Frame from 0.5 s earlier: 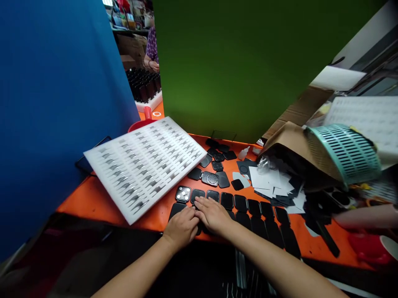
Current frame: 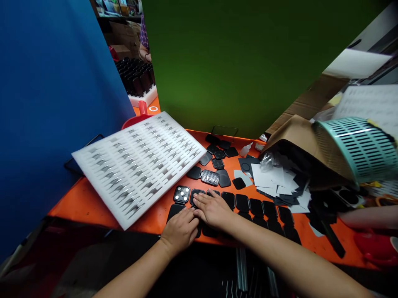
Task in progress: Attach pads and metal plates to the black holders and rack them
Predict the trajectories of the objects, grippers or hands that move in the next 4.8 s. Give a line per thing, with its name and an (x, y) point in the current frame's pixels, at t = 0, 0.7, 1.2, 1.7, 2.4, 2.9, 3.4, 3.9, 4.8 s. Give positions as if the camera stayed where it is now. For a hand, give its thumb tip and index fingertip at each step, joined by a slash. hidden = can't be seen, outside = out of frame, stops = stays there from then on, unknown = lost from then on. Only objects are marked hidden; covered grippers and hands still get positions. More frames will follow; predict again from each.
small black square pad: hidden (239, 182) (239, 183) (195, 198) (179, 194) (179, 194) (176, 194) (182, 204) (182, 204)
left hand: (194, 225)/(201, 217) (190, 224)/(197, 216) (177, 218)/(183, 210) (176, 219)/(183, 212) (177, 218)/(182, 214) (176, 217)/(182, 214) (175, 218)/(181, 214) (175, 217)/(182, 212) (165, 243)/(184, 226)
right hand: (194, 211)/(191, 200) (237, 184)/(241, 180) (239, 183)/(243, 181) (200, 200)/(203, 200) (183, 195)/(185, 199) (184, 193)/(188, 197) (178, 202)/(177, 197) (193, 188)/(185, 192) (189, 248)/(191, 216)

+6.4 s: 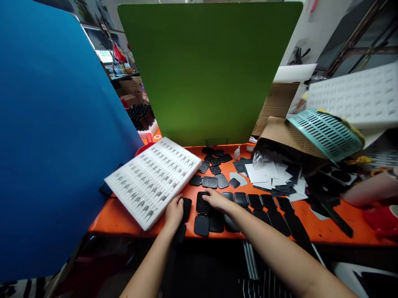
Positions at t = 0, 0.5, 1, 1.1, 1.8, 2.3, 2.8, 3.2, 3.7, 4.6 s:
black hinged holder: (216, 217) (214, 211) (221, 210) (222, 216) (217, 209) stops
black hinged holder: (243, 204) (243, 204) (243, 204) (243, 204) (243, 204) (243, 204) (243, 204) (250, 210) (246, 211) (260, 205)
black hinged holder: (257, 209) (257, 209) (257, 209) (257, 209) (257, 209) (257, 209) (257, 209) (257, 209) (257, 209) (272, 218)
left hand: (182, 199)/(183, 195) (183, 197)/(184, 190) (203, 221)/(205, 206) (209, 227)/(211, 210) (214, 226)/(216, 208) unknown
right hand: (203, 196)/(202, 195) (207, 216)/(207, 200) (227, 212)/(221, 203) (222, 205)/(220, 199) (234, 247)/(224, 215) (230, 202)/(231, 197) (237, 202)/(236, 191) (261, 228)/(249, 218) (239, 192)/(237, 191) (270, 202)/(264, 199)

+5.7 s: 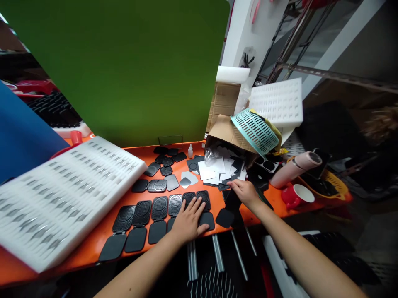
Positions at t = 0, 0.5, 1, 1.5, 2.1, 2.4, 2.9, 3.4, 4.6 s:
black hinged holder: (229, 208) (220, 209) (219, 204) stops
black hinged holder: hidden hidden (236, 206) (235, 206) (231, 199) (231, 200) (232, 203) stops
small white glue bottle: (190, 151) (190, 151) (190, 151) (190, 151) (190, 151) (190, 151) (190, 151) (217, 167) (236, 183)
left hand: (208, 226)/(207, 203) (208, 226)/(206, 203) (228, 223)/(224, 202) (225, 224)/(223, 203) unknown
right hand: (230, 183)/(229, 188) (213, 188)/(213, 187) (245, 227)/(237, 216) (226, 181)/(230, 189) (230, 203)/(226, 196) (225, 197)/(223, 188) (196, 147)/(183, 149) (216, 162)/(215, 162) (233, 178)/(229, 183)

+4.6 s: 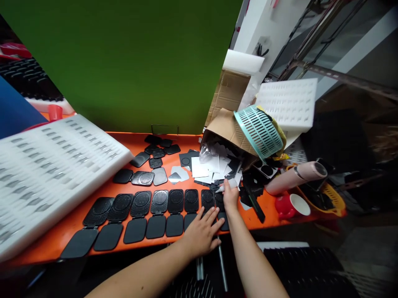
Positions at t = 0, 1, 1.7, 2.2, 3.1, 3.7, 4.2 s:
small white glue bottle: (229, 185) (228, 184) (241, 194) (242, 193) (219, 184) (220, 184) (207, 191)
right hand: (227, 180)/(222, 184) (225, 181)/(221, 186) (239, 190)/(233, 195) (238, 188)/(231, 192) (217, 180)/(212, 184) (217, 181)/(211, 185) (200, 188)/(200, 192)

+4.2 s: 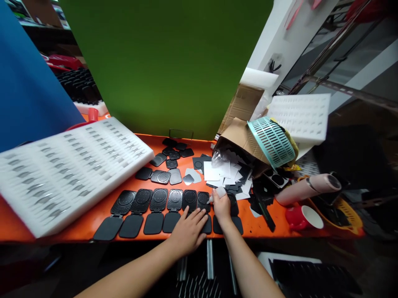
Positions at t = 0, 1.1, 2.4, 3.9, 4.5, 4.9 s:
small white glue bottle: (218, 194) (209, 187) hidden (177, 182) (168, 180) (162, 178)
left hand: (207, 236)/(210, 217) (205, 236)/(208, 216) (204, 238)/(206, 216) (175, 231)/(179, 215) stops
right hand: (214, 189)/(212, 193) (206, 183)/(202, 188) unknown

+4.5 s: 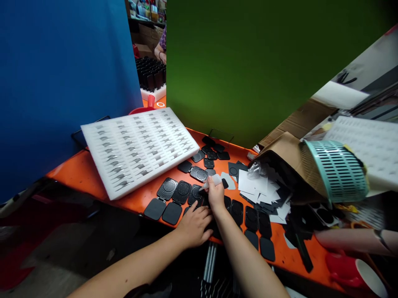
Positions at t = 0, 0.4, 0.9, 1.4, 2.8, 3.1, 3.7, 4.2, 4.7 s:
small white glue bottle: (213, 180) (206, 176) (202, 182) (199, 181) (182, 177) (177, 169) (181, 169) (223, 161) (227, 161)
left hand: (215, 234)/(217, 217) (214, 234)/(215, 217) (187, 217)/(192, 210) (180, 213)/(185, 207) (162, 206)/(167, 201) (161, 206)/(167, 201) (161, 206)/(167, 201) (155, 196)/(158, 191) (157, 195)/(159, 190)
right hand: (211, 178)/(206, 182) (203, 174)/(202, 178) (199, 179)/(194, 184) (194, 178)/(193, 182) (176, 175)/(177, 179) (172, 168)/(173, 171) (176, 166)/(176, 169) (225, 157)/(222, 158) unknown

